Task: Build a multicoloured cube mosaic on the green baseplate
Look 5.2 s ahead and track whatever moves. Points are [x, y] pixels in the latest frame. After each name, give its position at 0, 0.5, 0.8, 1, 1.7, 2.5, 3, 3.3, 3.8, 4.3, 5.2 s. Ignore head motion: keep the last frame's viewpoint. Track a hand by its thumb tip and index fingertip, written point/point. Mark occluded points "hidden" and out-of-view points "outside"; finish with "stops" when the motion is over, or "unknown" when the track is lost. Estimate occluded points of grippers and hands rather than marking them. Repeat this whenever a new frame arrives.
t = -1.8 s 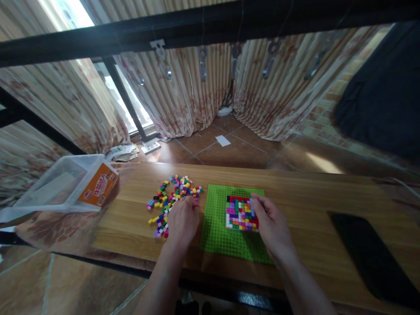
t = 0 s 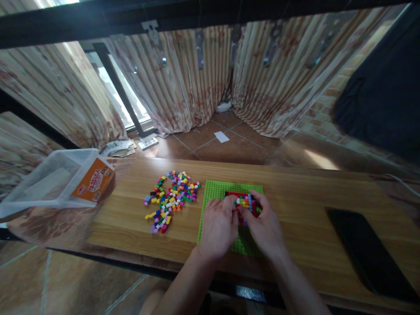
small yellow brick: hidden hidden hidden hidden hidden hidden hidden [215, 199] [232, 210] [236, 206] hidden
left hand: [234, 211]/[238, 203] [236, 211]/[239, 204] [237, 211]/[239, 205] [237, 212]/[240, 205] [226, 207]/[233, 205] [181, 187]/[182, 181] [183, 181]/[186, 183] [212, 198]/[216, 198] [231, 211]/[238, 214] [234, 212]/[239, 208] [232, 212]/[237, 202]

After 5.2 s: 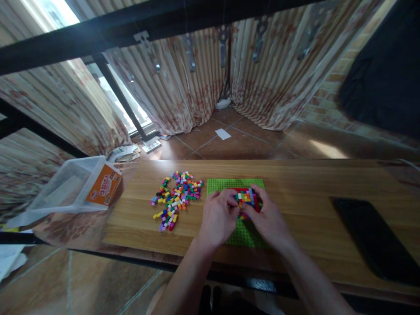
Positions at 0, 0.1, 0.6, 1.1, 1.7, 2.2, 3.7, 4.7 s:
left hand: [235, 207]/[240, 197] [236, 208]/[240, 196] [193, 199]/[201, 196] [195, 197]/[200, 199] [233, 202]/[239, 202] [233, 203]/[236, 201] [234, 205]/[241, 196] [236, 206]/[242, 197]

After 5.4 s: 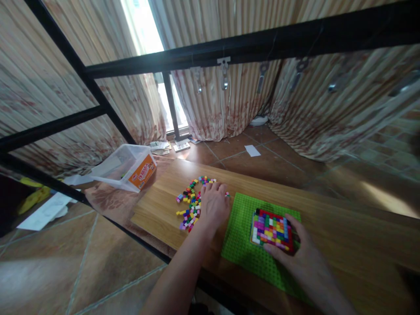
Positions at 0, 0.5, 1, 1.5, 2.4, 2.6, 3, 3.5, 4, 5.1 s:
small grey-white brick: hidden hidden [266, 227] [248, 219] [255, 227] [255, 227] [255, 227] [255, 227] [253, 220] [247, 222]
left hand: [226, 197]/[227, 191] [230, 198]/[231, 198] [270, 232]/[277, 226] [251, 221]/[254, 209] [260, 233]/[268, 223] [261, 234]/[268, 222] [261, 234]/[270, 223] [261, 234]/[272, 225] [260, 227]/[256, 216] [249, 226]/[254, 221]
right hand: [267, 239]/[284, 216] [264, 239]/[282, 214] [274, 225]/[269, 218] [288, 223]/[283, 218] [270, 216]/[269, 207] [269, 216]/[271, 206] [266, 215]/[269, 207] [266, 215]/[268, 207] [280, 216]/[278, 210] [269, 218]/[266, 217]

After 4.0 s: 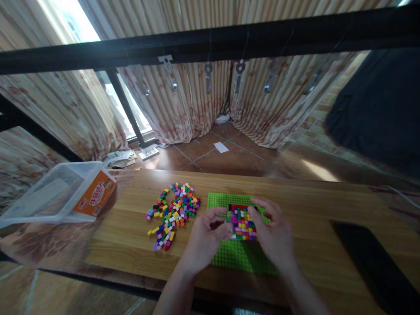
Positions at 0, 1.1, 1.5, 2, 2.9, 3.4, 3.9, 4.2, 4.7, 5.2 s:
small green brick: hidden hidden hidden hidden hidden hidden hidden hidden [201, 214] [230, 219]
left hand: [234, 225]/[229, 215] [225, 227]/[229, 219] [226, 230]/[237, 218] [231, 233]/[242, 219] [232, 235]/[244, 218] [226, 234]/[237, 222] [185, 221]/[192, 221] [190, 219]/[192, 220] [201, 216]/[202, 218] [228, 224]/[234, 224]
right hand: [249, 208]/[248, 203] [240, 213]/[238, 213] [236, 214]/[235, 215] [243, 210]/[242, 205] [241, 212]/[240, 205] [240, 212]/[240, 206] [240, 212]/[239, 206] [240, 212]/[239, 206] [241, 212]/[240, 206] [244, 212]/[240, 206]

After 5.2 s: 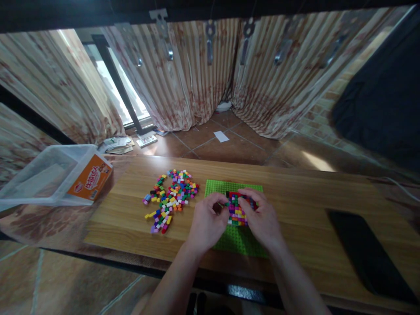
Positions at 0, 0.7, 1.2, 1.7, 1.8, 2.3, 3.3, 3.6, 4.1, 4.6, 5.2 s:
small green brick: [226, 205] [234, 204] [233, 200] hidden hidden hidden hidden hidden hidden hidden hidden
small yellow brick: hidden hidden hidden hidden hidden hidden hidden hidden hidden [202, 198] [225, 200]
left hand: [225, 210]/[231, 210] [229, 208]/[235, 207] [229, 208]/[234, 197] [229, 207]/[234, 195] [229, 207]/[234, 195] [229, 207]/[232, 196] [169, 202]/[174, 197] [168, 202]/[175, 198] [171, 200]/[175, 200] [200, 200]/[204, 199] [225, 201]/[229, 197]

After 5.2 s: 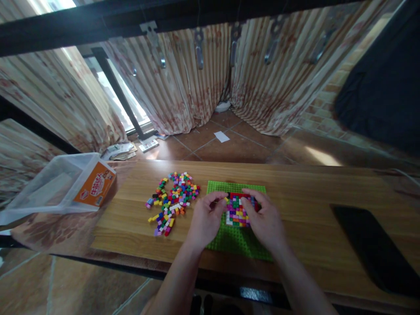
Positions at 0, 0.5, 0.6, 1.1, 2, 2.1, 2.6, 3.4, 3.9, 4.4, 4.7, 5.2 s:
left hand: [226, 201]/[230, 197] [232, 197]/[230, 206] [231, 196]/[229, 206] [227, 200]/[229, 203] [227, 199]/[232, 204] [228, 199]/[232, 203] [228, 199]/[233, 204] [196, 196]/[203, 196] [188, 201]/[193, 195] [193, 190]/[196, 190] [193, 192]/[197, 192] [226, 201]/[227, 204]
right hand: [244, 197]/[241, 191] [235, 203]/[229, 199] [233, 203]/[228, 199] [233, 199]/[232, 197] [236, 196]/[236, 192] [237, 197]/[236, 193] [236, 197]/[235, 192] [246, 192]/[243, 192] [239, 194]/[235, 196] [238, 194]/[235, 195] [240, 193]/[235, 194] [245, 193]/[240, 192]

